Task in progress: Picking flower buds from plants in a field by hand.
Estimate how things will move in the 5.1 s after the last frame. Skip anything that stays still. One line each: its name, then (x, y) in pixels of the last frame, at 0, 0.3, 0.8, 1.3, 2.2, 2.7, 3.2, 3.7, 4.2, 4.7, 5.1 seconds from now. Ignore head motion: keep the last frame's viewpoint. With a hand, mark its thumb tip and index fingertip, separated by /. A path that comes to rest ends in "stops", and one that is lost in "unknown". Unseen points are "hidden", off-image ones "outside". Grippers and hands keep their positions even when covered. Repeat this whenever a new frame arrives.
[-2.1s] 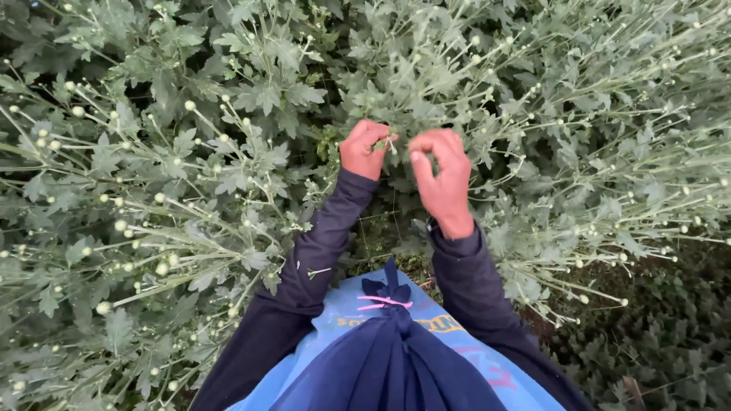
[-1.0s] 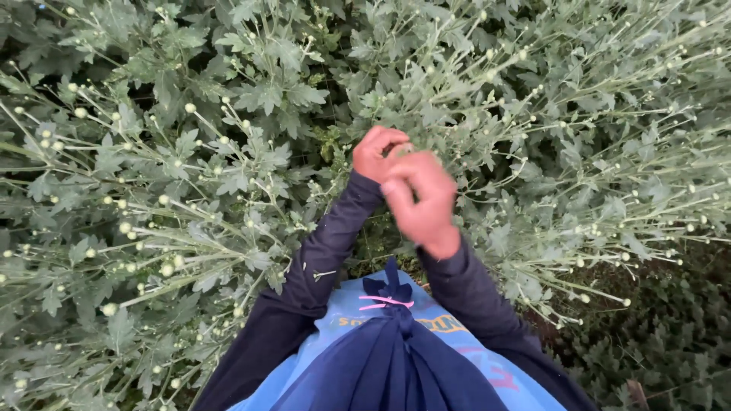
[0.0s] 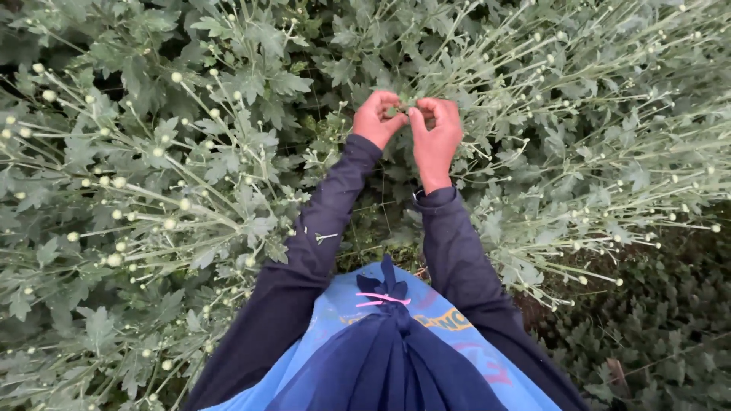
leafy chrysanthemum stem with buds: hidden hidden hidden hidden hidden hidden hidden (444, 82) (422, 85) (406, 89) (402, 93)
left hand: (406, 116)/(397, 94) (398, 115)/(393, 106) (386, 122)/(389, 117) (385, 120)/(387, 118) (392, 118)/(393, 124) (426, 95)/(431, 82) (413, 99)/(417, 92) (411, 114)/(411, 79) (393, 114)/(393, 99) (380, 116)/(383, 105) (377, 127)/(387, 115)
right hand: (416, 108)/(419, 103) (418, 112)/(418, 108) (408, 127)/(406, 119) (414, 128)/(412, 124) (413, 135)/(411, 131) (404, 130)/(398, 123) (420, 100)/(425, 91) (380, 156)/(376, 151) (390, 188)/(385, 185) (455, 140)/(449, 133) (422, 130)/(412, 124)

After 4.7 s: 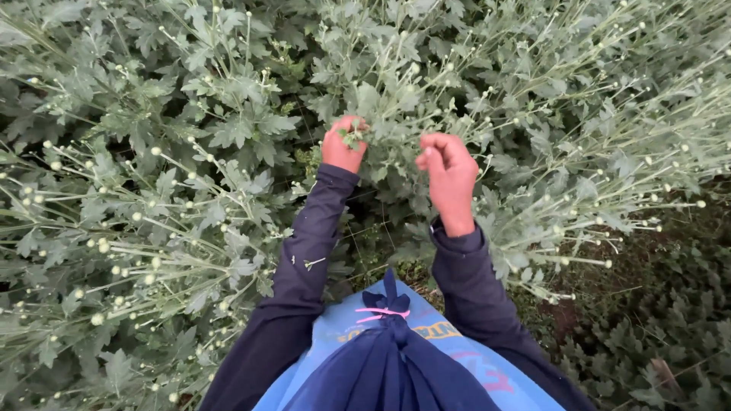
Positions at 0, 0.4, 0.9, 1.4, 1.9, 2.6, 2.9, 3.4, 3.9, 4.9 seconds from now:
leafy chrysanthemum stem with buds: (383, 112) (380, 116) (374, 118) (372, 116) (378, 118) (314, 133) (321, 135) (326, 139) (323, 147) (308, 125)
left hand: (364, 139)/(364, 129) (362, 150)/(368, 138) (360, 146)/(363, 135) (359, 147)/(362, 136) (363, 146)/(366, 137) (296, 144)/(291, 135) (295, 147)/(301, 145) (318, 148)/(315, 144) (310, 152)/(305, 145) (307, 141)/(293, 128)
right hand: (427, 152)/(420, 146) (395, 146)/(384, 142) (394, 156)/(397, 152) (400, 163)/(398, 164) (383, 158)/(383, 159) (360, 160)/(358, 149) (370, 159)/(371, 165) (372, 165)/(378, 173) (366, 167)/(355, 167) (353, 154)/(353, 150)

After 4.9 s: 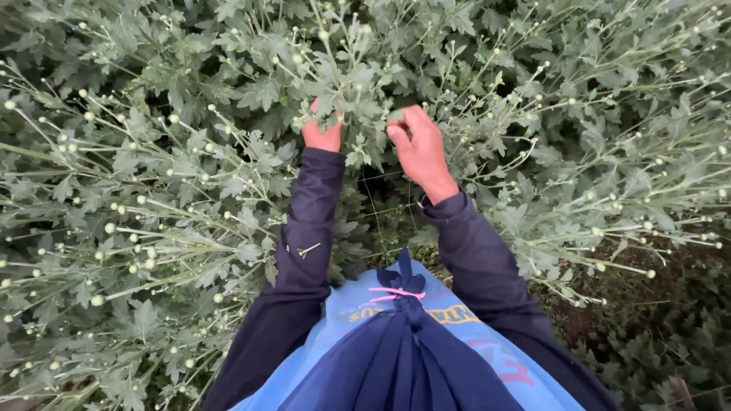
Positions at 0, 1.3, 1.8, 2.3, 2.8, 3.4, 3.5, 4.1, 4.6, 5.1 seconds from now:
leafy chrysanthemum stem with buds: (343, 96) (351, 137) (353, 138) (354, 144) (363, 151) (369, 166) (370, 168) (371, 169) (377, 169) (378, 171)
left hand: (339, 113)/(326, 98) (349, 141)/(345, 135) (349, 141)/(345, 137) (348, 140)/(343, 142) (339, 135)/(350, 148) (350, 153)/(355, 150) (361, 164)/(357, 153) (360, 165)/(364, 165) (362, 168)/(366, 169) (365, 170)/(368, 172)
right hand: (388, 131)/(388, 127) (388, 133)/(386, 130) (389, 141)/(387, 131) (383, 136)/(385, 131) (391, 135)/(386, 125) (393, 131)/(396, 128) (392, 130)/(396, 132) (402, 128)/(401, 124) (400, 136)/(393, 108) (414, 130)/(414, 134)

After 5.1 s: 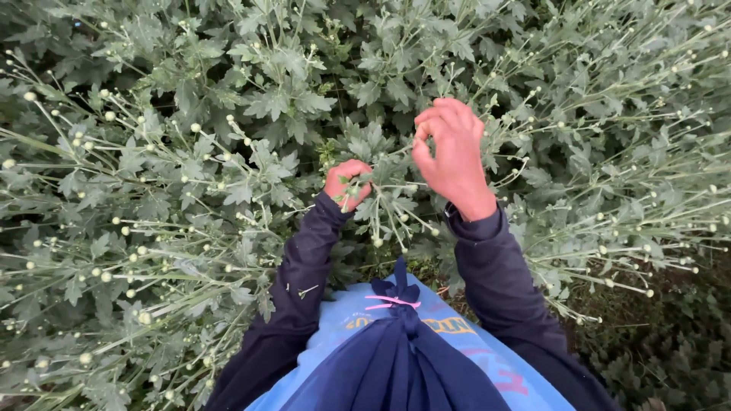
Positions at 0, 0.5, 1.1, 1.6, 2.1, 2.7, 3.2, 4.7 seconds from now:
leafy chrysanthemum stem with buds: (379, 182) (338, 164) (337, 168) (337, 166) (335, 166) (331, 166) (333, 172) (345, 181)
left hand: (366, 180)/(370, 182) (341, 168)/(334, 172) (331, 196)/(341, 181) (314, 212)/(329, 196) (318, 189)/(337, 173) (315, 193)/(336, 170) (331, 197)/(340, 164) (330, 163)/(338, 165)
right hand: (419, 144)/(419, 148) (422, 148)/(409, 143) (395, 143)/(390, 141) (391, 149)/(391, 149) (391, 150)/(379, 152) (387, 138)/(381, 132) (362, 143)/(359, 142) (357, 135)/(363, 138)

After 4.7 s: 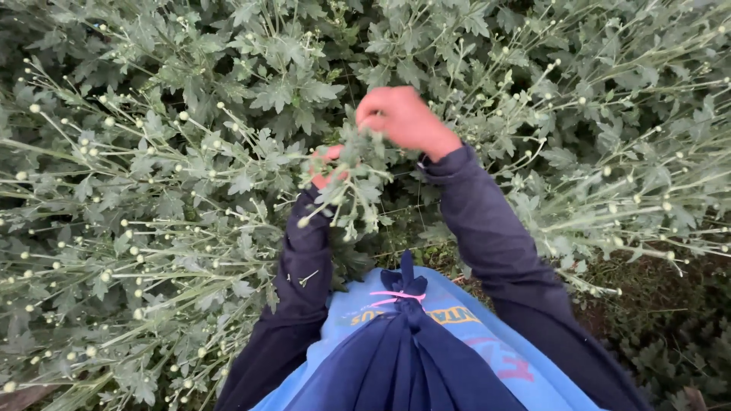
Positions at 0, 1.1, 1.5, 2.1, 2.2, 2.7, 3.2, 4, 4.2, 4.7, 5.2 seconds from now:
thin budding chrysanthemum stem: hidden hidden hidden hidden hidden hidden (413, 221) (407, 239) (401, 237) (408, 245) (404, 262)
left hand: (337, 155)/(346, 157) (379, 177)/(381, 157) (400, 276)/(398, 274) (373, 327)/(366, 319) (377, 332)/(371, 323) (378, 284)/(372, 269) (381, 245)/(370, 225) (392, 248)/(387, 250) (387, 248)/(387, 248) (397, 262)/(394, 266) (396, 277)/(391, 269)
right hand: (361, 127)/(367, 130) (390, 129)/(387, 93) (427, 118)/(439, 88) (413, 175)/(409, 151) (408, 194)/(401, 175) (397, 233)/(397, 227) (447, 237)/(442, 230) (401, 276)/(402, 267) (397, 272)/(402, 270) (422, 301)/(418, 289) (411, 284)/(413, 281)

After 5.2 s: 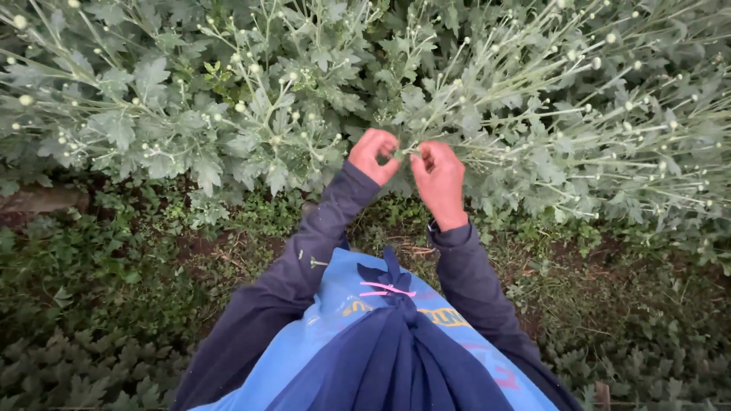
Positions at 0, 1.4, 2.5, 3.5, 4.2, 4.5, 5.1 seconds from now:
thin budding chrysanthemum stem: (413, 137) (418, 138) (433, 129) (445, 129) (439, 128) (440, 128) (446, 131)
left hand: (398, 157)/(398, 144) (404, 153)/(409, 153) (420, 144)/(421, 142) (435, 142)/(436, 127) (423, 134)/(427, 128) (424, 135)/(429, 131) (433, 140)/(435, 137)
right hand: (416, 155)/(419, 152) (423, 156)/(418, 157) (467, 135)/(451, 127) (399, 157)/(391, 156) (453, 138)/(452, 137) (459, 132)/(465, 120) (456, 136)/(461, 132)

